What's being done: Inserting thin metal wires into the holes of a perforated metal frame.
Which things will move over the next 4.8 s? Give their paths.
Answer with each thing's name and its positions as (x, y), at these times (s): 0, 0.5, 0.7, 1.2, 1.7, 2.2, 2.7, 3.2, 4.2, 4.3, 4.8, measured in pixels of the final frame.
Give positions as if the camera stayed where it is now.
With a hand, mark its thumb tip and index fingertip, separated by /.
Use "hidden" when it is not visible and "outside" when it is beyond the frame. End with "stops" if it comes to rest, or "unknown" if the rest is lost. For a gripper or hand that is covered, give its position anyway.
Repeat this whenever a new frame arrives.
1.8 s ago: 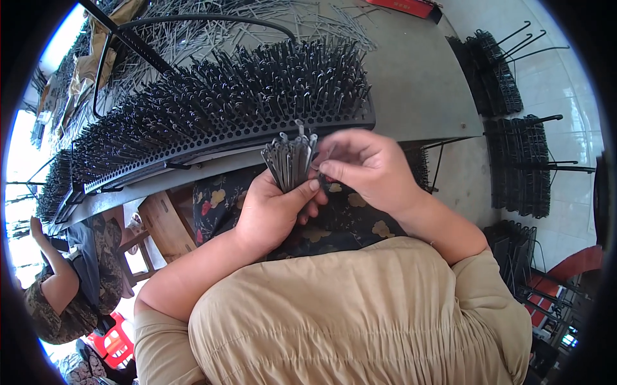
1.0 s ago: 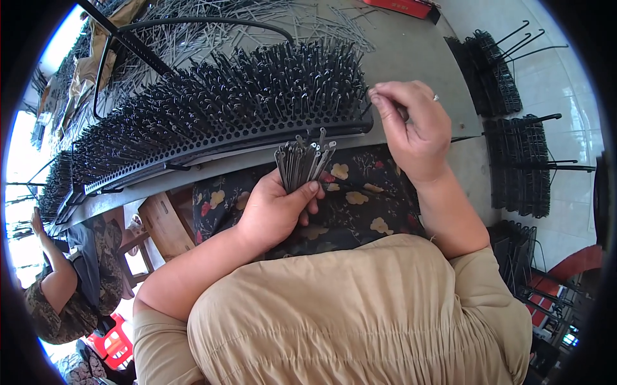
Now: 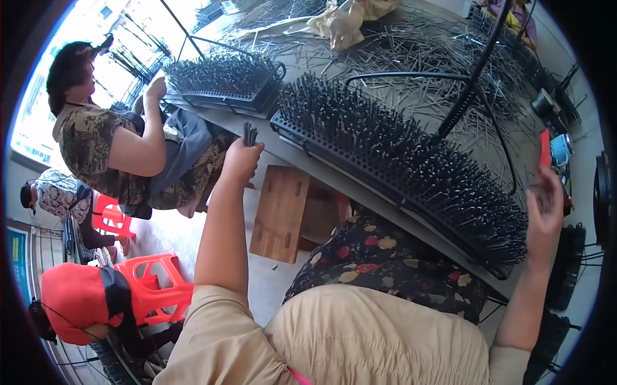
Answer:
bundle of thin metal wires: (250, 137) (261, 122) (266, 127) hidden hidden hidden hidden hidden hidden hidden hidden
perforated frame filled with wires: (400, 173) (410, 168) (412, 170) (452, 216) (441, 276) (431, 285) (448, 269) (460, 253) (465, 226) (466, 224) (486, 219)
left hand: (262, 141)/(257, 149) (268, 132)/(261, 134) (269, 135)/(261, 134) (315, 99)/(302, 93) (483, 105)/(488, 93) (561, 212)/(557, 203) (558, 228)/(559, 225) (562, 231)/(562, 230) (560, 223)/(559, 225) (560, 219)/(560, 221) (526, 204)/(532, 205)
right hand: (532, 191)/(543, 169) (457, 56)/(446, 72) (469, 72)/(455, 82) (543, 227)/(537, 218) (470, 315)/(471, 309) (457, 319)/(457, 314) (474, 293)/(472, 290) (487, 262)/(484, 259) (490, 220)/(488, 217) (489, 219)/(487, 216) (500, 240)/(496, 244)

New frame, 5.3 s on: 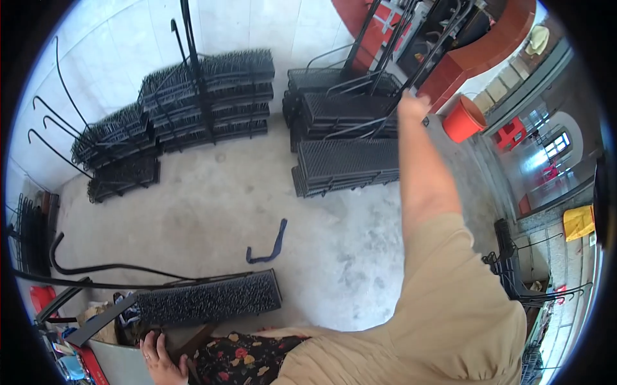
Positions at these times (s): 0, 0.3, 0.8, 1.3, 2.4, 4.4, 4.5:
empty perforated frame with hook: (352, 157) (352, 157) (366, 160) (362, 160) (252, 365) (268, 371) (267, 372)
left hand: (184, 362)/(160, 337) (181, 355)/(161, 335) (180, 356)/(158, 338) (179, 358)/(159, 341) outside outside outside
right hand: (404, 90)/(419, 94) (444, 13)/(463, 21) (464, 10)/(466, 18) (439, 45)/(436, 52) unknown

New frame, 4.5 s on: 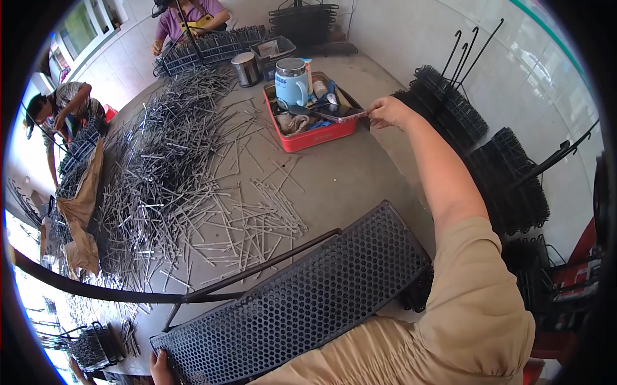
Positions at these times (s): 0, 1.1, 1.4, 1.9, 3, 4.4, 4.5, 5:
empty perforated frame with hook: (294, 303) (286, 300) (306, 358) (306, 358) (301, 327) (282, 339) (278, 339) (273, 336)
flat gray metal plate: hidden (401, 117) (425, 157) (474, 317) (452, 269) (458, 295) (460, 291) (457, 278)
left hand: (159, 348)/(163, 349) (158, 349)/(141, 345) (206, 337)/(186, 336) (450, 377)/(464, 334) (278, 356)/(310, 333) (284, 359)/(296, 327) (282, 359)/(292, 328) (285, 354)/(291, 326)
right hand: (369, 114)/(367, 113) (423, 108)/(431, 104) unknown

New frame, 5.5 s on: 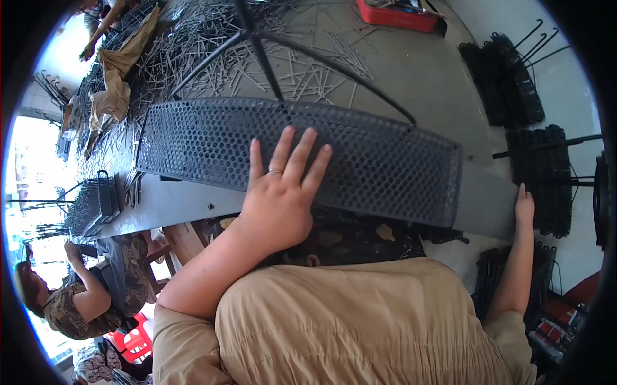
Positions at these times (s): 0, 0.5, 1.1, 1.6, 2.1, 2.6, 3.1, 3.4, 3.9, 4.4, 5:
empty perforated frame with hook: (297, 157) (275, 167) (273, 165) (272, 167) (273, 171) (298, 154) (304, 160) (304, 161) (304, 164) (303, 158) (301, 158)
flat gray metal plate: (485, 202) (481, 198) (485, 194) (486, 188) (489, 187) (482, 192) (460, 209) (450, 215) (456, 224) stops
left hand: (302, 197)/(324, 149) (284, 231)/(295, 203) (297, 190)/(320, 198) (300, 194)/(327, 195) (300, 202)/(322, 208) (281, 137)/(236, 96) (275, 138)/(235, 99) unknown
right hand: (522, 184)/(519, 194) (519, 186)/(515, 188) (523, 185)/(523, 198) (522, 179)/(522, 194) (527, 175)/(526, 190) (531, 186)/(529, 195) (518, 218)/(518, 218) (495, 206)/(496, 207) (468, 193)/(471, 201) (480, 203)/(479, 215) (477, 198)/(479, 212)

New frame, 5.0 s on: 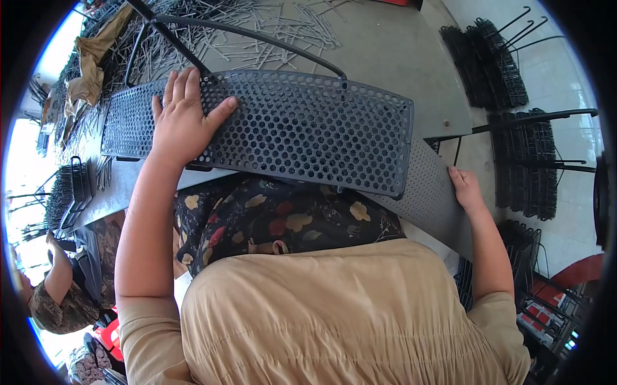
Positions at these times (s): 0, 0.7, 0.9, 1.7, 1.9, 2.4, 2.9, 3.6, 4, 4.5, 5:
empty perforated frame with hook: (255, 126) (251, 126) (250, 126) (246, 133) (247, 131) (245, 136) (241, 133) (236, 135) (234, 136) (232, 132) (210, 135)
flat gray metal plate: (431, 193) (435, 180) (435, 183) (429, 189) (432, 191) (418, 211) (444, 185) (438, 191) (443, 185) (434, 187) hidden
right hand: (450, 166)/(453, 182) (442, 141)/(449, 153) (442, 147)/(446, 160) (419, 132)/(427, 147) (414, 133)/(419, 148) (388, 148)/(387, 146) (483, 191)/(479, 197) (480, 197)/(468, 203) (489, 184)/(479, 191) (471, 185)/(459, 189) (425, 158)/(407, 156)

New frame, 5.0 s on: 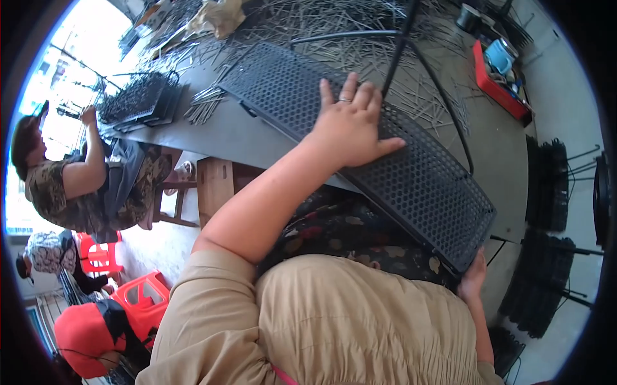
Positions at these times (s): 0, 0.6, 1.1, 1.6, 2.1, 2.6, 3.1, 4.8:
empty perforated frame with hook: (362, 149) (361, 143) (357, 139) (348, 138) (346, 133) (351, 134) (355, 146) hidden
left hand: (398, 140)/(374, 86) (341, 112)/(333, 89) (232, 92)/(220, 106) (229, 102)/(231, 120) (228, 97)/(206, 91) (397, 334)/(435, 303) (429, 318)/(440, 273) unknown
right hand: (483, 247)/(469, 240) (472, 222)/(463, 212) (493, 157)/(482, 166) (499, 151)/(487, 162) (498, 149)/(490, 158) (494, 145)/(496, 157) (492, 150)/(494, 168) unknown

